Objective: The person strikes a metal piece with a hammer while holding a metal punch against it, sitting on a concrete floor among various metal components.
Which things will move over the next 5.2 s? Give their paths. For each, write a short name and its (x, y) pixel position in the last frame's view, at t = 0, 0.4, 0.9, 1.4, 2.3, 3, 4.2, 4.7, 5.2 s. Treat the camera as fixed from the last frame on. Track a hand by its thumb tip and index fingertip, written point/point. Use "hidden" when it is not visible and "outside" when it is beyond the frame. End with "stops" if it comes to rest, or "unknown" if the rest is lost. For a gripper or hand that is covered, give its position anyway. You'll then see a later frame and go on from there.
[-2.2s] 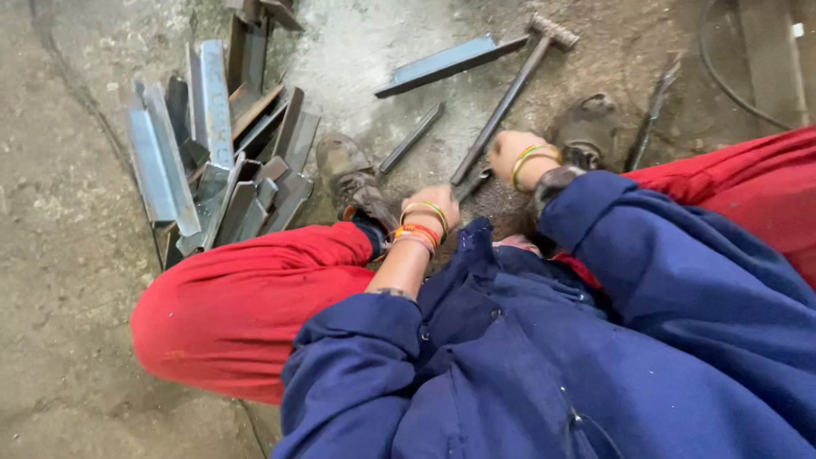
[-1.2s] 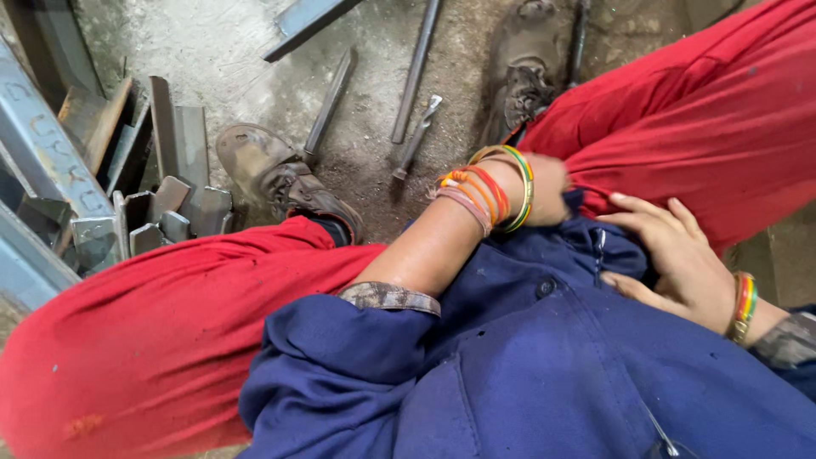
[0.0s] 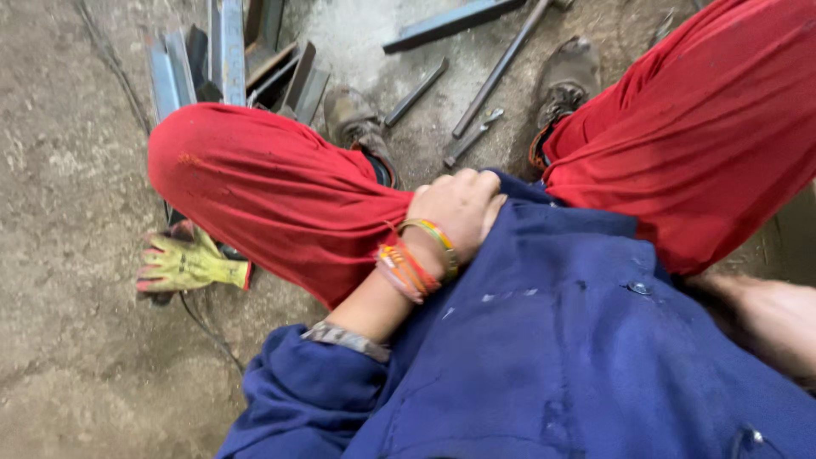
steel punch (chisel): (416, 93) (416, 93) (416, 93) (408, 88) (441, 57) (481, 37) (490, 76) (488, 85) (477, 88)
blue-gray steel angle piece: (453, 24) (453, 24) (453, 24) (453, 24) (453, 24) (453, 24) (429, 73) (411, 88) (414, 91)
left hand: (505, 200)/(491, 186) (539, 168)/(544, 163) (447, 133)/(444, 147) (430, 141)/(429, 145) (456, 137)/(455, 141) (462, 128)/(461, 133) (427, 88)/(437, 96) (408, 109)/(419, 110) (415, 112)/(417, 116)
right hand: (696, 306)/(683, 278) (653, 16)/outside (509, 112)/(520, 112) (411, 99)/(402, 90) (429, 62)/(440, 47) (488, 53)/(495, 52) (507, 77)/(510, 83) (502, 86)/(509, 93) (481, 94)/(498, 86)

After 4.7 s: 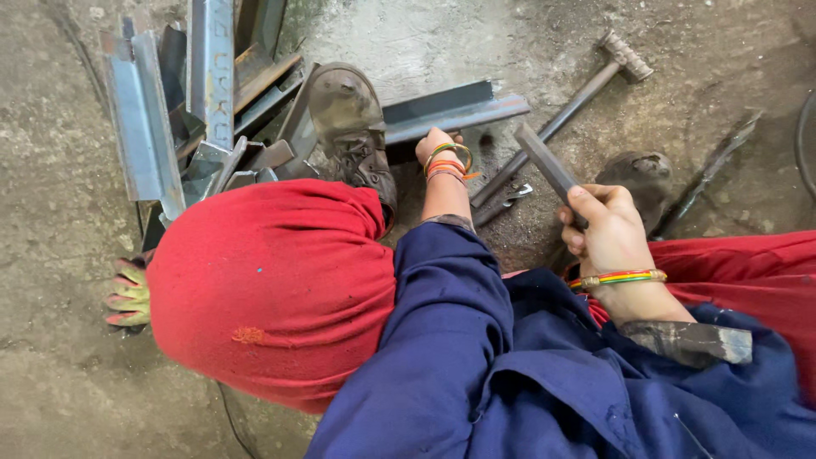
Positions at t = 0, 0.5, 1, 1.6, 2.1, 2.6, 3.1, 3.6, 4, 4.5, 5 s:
steel punch (chisel): (556, 176) (536, 168) (538, 128) (534, 115) (543, 125) (535, 116) (529, 122) (525, 118) (515, 115) (501, 122) (492, 114)
blue-gray steel angle piece: (444, 113) (447, 118) (444, 110) (449, 94) stops
left hand: (435, 131)/(447, 132) (443, 134)/(445, 137) (464, 139)/(450, 132) (484, 145)/(464, 117) (485, 145)/(465, 116) (482, 145)/(463, 117) (484, 145)/(463, 117) (496, 141)/(467, 107) (510, 131)/(512, 103) (515, 120)/(510, 103) (510, 102)/(500, 93)
right hand: (576, 188)/(579, 190) (544, 181)/(565, 170) (546, 152)/(546, 122) (543, 138)/(540, 106) (543, 139)/(541, 117) (543, 139)/(541, 103) (537, 149)/(536, 117) (531, 136)/(529, 106) (519, 138)/(524, 114) (505, 122)/(509, 92) (544, 136)/(557, 133)

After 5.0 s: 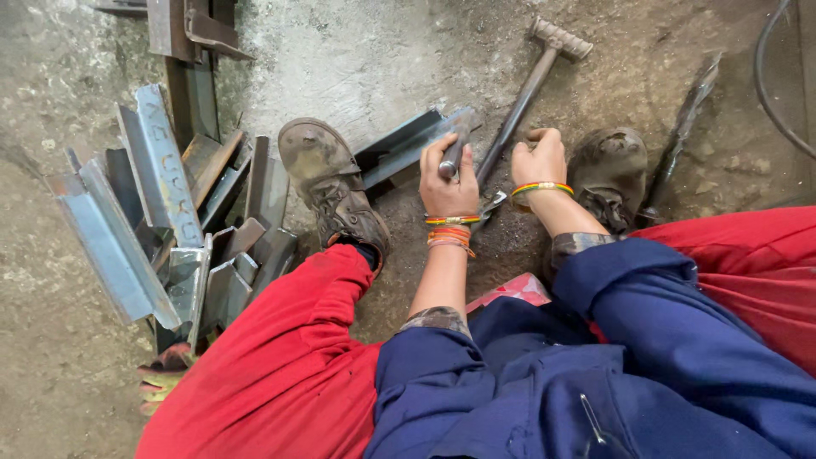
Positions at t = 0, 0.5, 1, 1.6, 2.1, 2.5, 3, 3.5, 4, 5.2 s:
metal-handled hammer: (514, 117) (517, 128) (545, 132) (659, 71) (580, 230) (594, 245) (631, 250) (639, 243) (629, 224) (610, 273)
left hand: (466, 145)/(452, 137) (463, 141)/(451, 133) (474, 140)/(461, 127) (474, 137)/(455, 122) (477, 132)/(464, 119) (471, 137)/(455, 121) (451, 143)/(438, 134) (453, 142)/(440, 139) (467, 141)/(453, 128) (458, 146)/(446, 134)
right hand: (522, 144)/(537, 136) (499, 144)/(525, 147) (541, 90)/(538, 105) (633, 66)/(654, 71) (562, 229)/(572, 190) (552, 246)/(576, 215) (542, 257)/(567, 225) (547, 257)/(563, 227) (544, 242)/(567, 212) (548, 291)/(551, 257)

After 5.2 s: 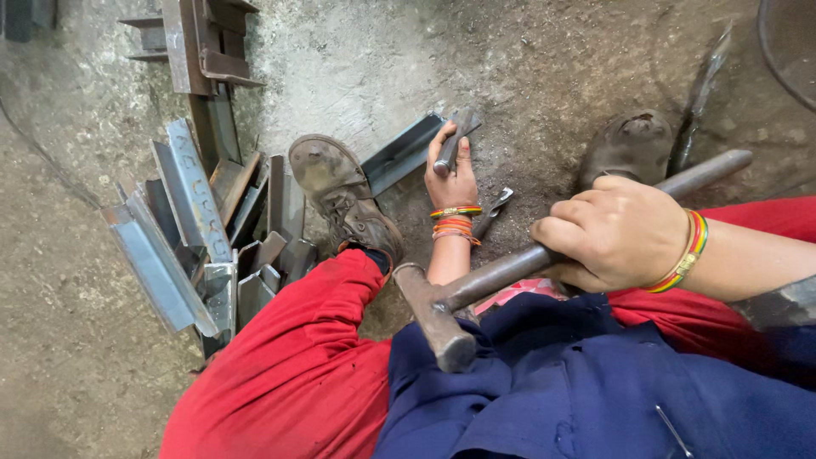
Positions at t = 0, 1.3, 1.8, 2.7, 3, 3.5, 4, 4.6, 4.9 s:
metal-handled hammer: (580, 237) (589, 202) (584, 241) (577, 238) (577, 240) (570, 243) (561, 235) (601, 195) (563, 262)
left hand: (464, 139)/(452, 128) (468, 139)/(454, 128) (461, 146)/(448, 135) (451, 154)/(440, 141) (448, 149)/(439, 137) (453, 136)/(443, 127) (452, 135)/(442, 123) (462, 138)/(445, 123) (451, 140)/(440, 131)
right hand: (554, 268)/(552, 233) (545, 241)/(566, 214) (551, 282)/(550, 246) (535, 273)/(545, 240) (536, 275)/(544, 241) (536, 274)/(541, 239) (532, 250)/(547, 218) (523, 208)/(558, 188) (540, 296)/(532, 257)

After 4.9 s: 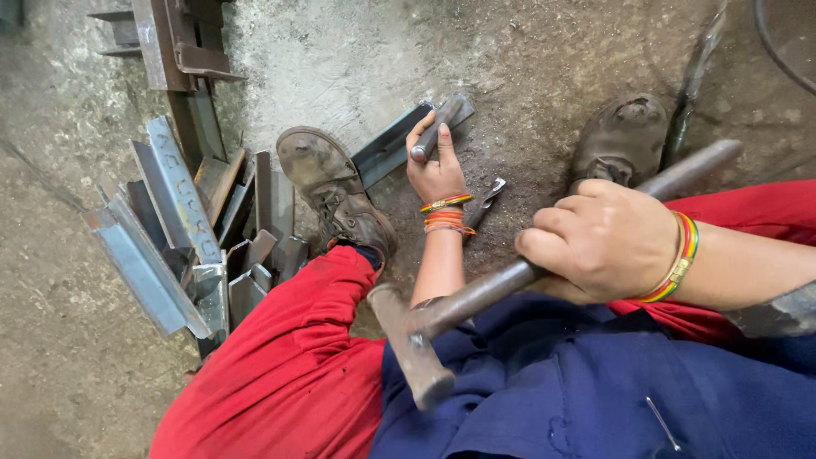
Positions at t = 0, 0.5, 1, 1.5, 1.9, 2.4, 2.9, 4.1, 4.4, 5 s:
steel punch (chisel): (436, 128) (441, 130) (447, 128) (443, 134) (439, 134) (440, 126) (428, 144) (437, 133) (436, 134) (431, 144)
metal-handled hammer: (561, 251) (591, 184) (597, 177) (574, 227) (595, 192) (585, 204) (568, 229) (553, 225) (576, 188) (560, 234)
left hand: (445, 126)/(433, 117) (450, 126)/(437, 118) (455, 123)/(439, 111) (452, 133)/(439, 122) (451, 130)/(438, 120) (449, 126)/(435, 114) (438, 141)/(422, 134) (450, 129)/(431, 121) (450, 128)/(430, 120) (442, 138)/(423, 135)
right hand: (538, 287)/(529, 247) (532, 216)/(551, 186) (525, 195)/(558, 177) (527, 267)/(536, 233) (515, 209)/(552, 186) (516, 229)/(546, 202) (517, 267)/(531, 233) (524, 249)/(542, 215) (522, 219)/(549, 191) (529, 272)/(529, 234)

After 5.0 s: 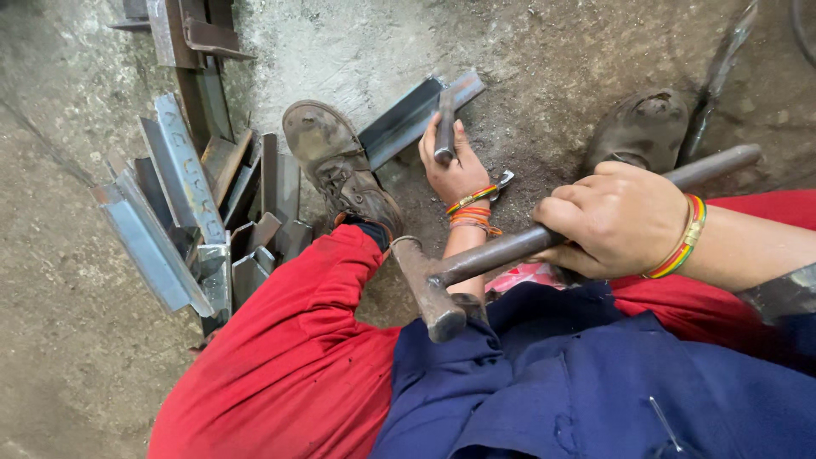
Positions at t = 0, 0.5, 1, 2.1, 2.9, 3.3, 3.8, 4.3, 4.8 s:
steel punch (chisel): (445, 126) (445, 123) (449, 121) (442, 117) (445, 118) (445, 116) (444, 111) (452, 104) (446, 109)
metal-handled hammer: (580, 223) (610, 191) (597, 202) (612, 177) (595, 217) (611, 181) (621, 151) (613, 149) (629, 153)
left hand: (457, 120)/(437, 116) (457, 117)/(440, 110) (462, 119)/(441, 112) (454, 113)/(435, 108) (458, 114)/(436, 107) (458, 110)/(437, 104) (456, 113)/(434, 102) (466, 100)/(441, 93) (459, 96)/(437, 92)
right hand: (545, 262)/(548, 222) (545, 225)/(573, 196) (539, 236)/(560, 203) (550, 218)/(582, 186) (552, 262)/(558, 220) (562, 218)/(592, 185) (556, 171)/(599, 150) (552, 182)/(593, 159) (562, 174)/(607, 155)

